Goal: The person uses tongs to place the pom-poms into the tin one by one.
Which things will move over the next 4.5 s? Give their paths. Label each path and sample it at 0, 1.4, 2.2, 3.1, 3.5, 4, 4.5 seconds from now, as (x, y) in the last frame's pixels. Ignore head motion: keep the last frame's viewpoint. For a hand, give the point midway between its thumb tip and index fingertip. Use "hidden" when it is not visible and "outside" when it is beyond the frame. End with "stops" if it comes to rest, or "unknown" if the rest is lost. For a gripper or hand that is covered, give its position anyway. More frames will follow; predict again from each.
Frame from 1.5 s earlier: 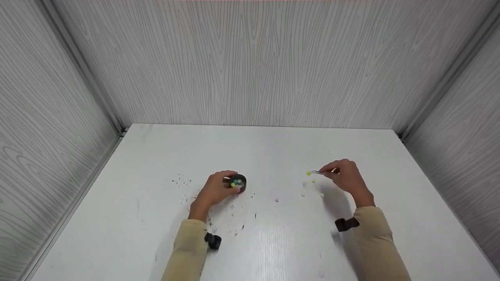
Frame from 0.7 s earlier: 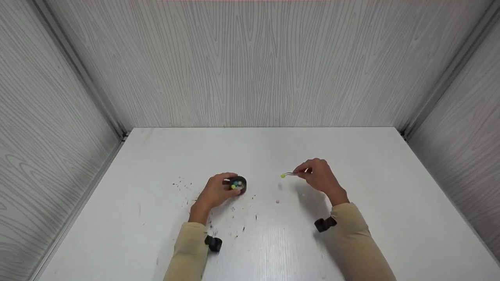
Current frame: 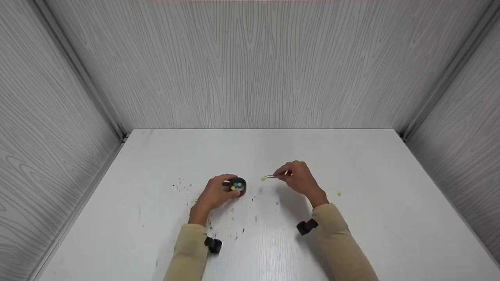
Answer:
metal tweezers: (277, 176) (255, 181) (259, 179) (261, 179) (274, 176) (292, 176) (308, 176)
larger yellow pom-pom: (263, 179) (243, 184) (246, 182) (237, 188) hidden hidden hidden
right hand: (273, 173) (251, 176) (255, 175) (257, 176) (271, 173) (288, 173) (304, 173)

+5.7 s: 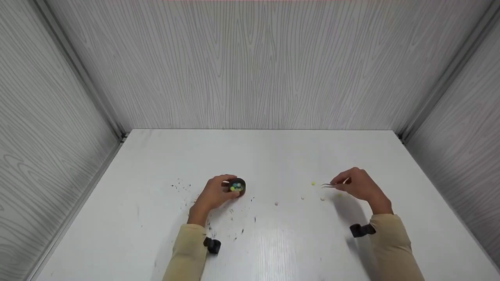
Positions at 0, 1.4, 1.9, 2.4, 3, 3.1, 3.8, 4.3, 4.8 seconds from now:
metal tweezers: (333, 185) (333, 191) (327, 185) (309, 179) (287, 177) (283, 177) (264, 176) (255, 179) (255, 180)
pale mint pom-pom: (322, 198) (321, 197) (316, 188) (296, 183) (274, 181) (270, 182) (252, 181) (244, 183) (242, 186)
right hand: (330, 182) (331, 187) (326, 181) (306, 176) (283, 174) (279, 174) (261, 173) (253, 175) (253, 176)

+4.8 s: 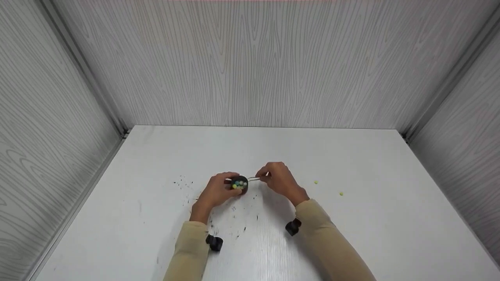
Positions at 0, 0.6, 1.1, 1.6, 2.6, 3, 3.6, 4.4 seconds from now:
metal tweezers: (257, 178) (269, 175) (287, 171) (302, 171) (320, 173) (323, 175) (327, 179) (328, 180)
right hand: (256, 174) (266, 171) (284, 168) (298, 168) (317, 171) (320, 172) (325, 175) (325, 176)

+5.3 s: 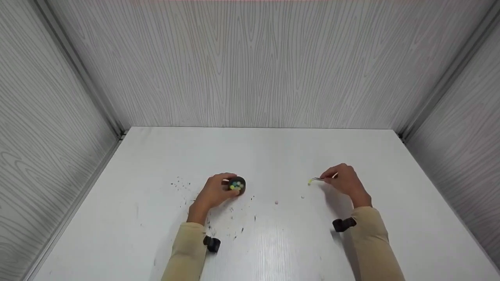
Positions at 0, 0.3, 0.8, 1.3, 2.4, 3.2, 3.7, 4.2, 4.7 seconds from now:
metal tweezers: (322, 179) (313, 176) (292, 175) (272, 174) (252, 178) (269, 176) (285, 178) (291, 186) (294, 189)
small yellow pom-pom: (310, 181) (301, 179) (280, 178) (260, 178) (240, 186) hidden hidden hidden hidden
right hand: (320, 175) (310, 173) (288, 172) (268, 171) (250, 173) (266, 171) (282, 175) (288, 182) (291, 185)

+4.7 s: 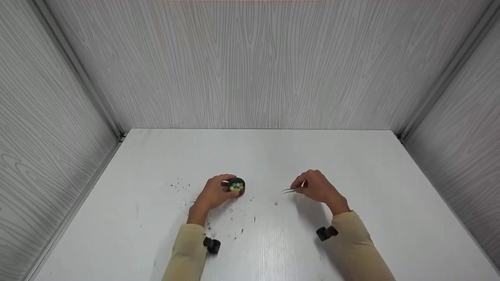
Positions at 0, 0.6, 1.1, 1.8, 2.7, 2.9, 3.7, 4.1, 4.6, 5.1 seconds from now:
metal tweezers: (294, 190) (289, 195) (286, 198) (285, 193) (259, 178) (254, 178) (249, 180) stops
pink pom-pom: (276, 203) (276, 203) (276, 203) (274, 197) (247, 183) (244, 182) (239, 184) stops
right hand: (290, 186) (286, 191) (285, 194) (282, 188) (258, 175) (253, 174) (247, 174) stops

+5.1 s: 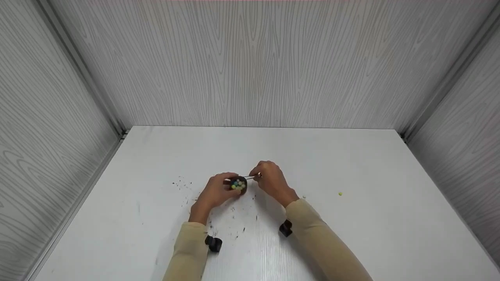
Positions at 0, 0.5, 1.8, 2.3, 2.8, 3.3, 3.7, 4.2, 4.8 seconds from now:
metal tweezers: (252, 176) (262, 174) (315, 191) (315, 191) (310, 186) (286, 181) (266, 179) (252, 179) (248, 179)
small white pom-pom: (304, 197) (304, 197) (304, 197) (304, 196) (300, 190) (274, 184) (253, 181) (242, 182) (239, 182)
right hand: (249, 172) (260, 170) (314, 187) (313, 187) (309, 182) (284, 176) (265, 174) (251, 174) (245, 174)

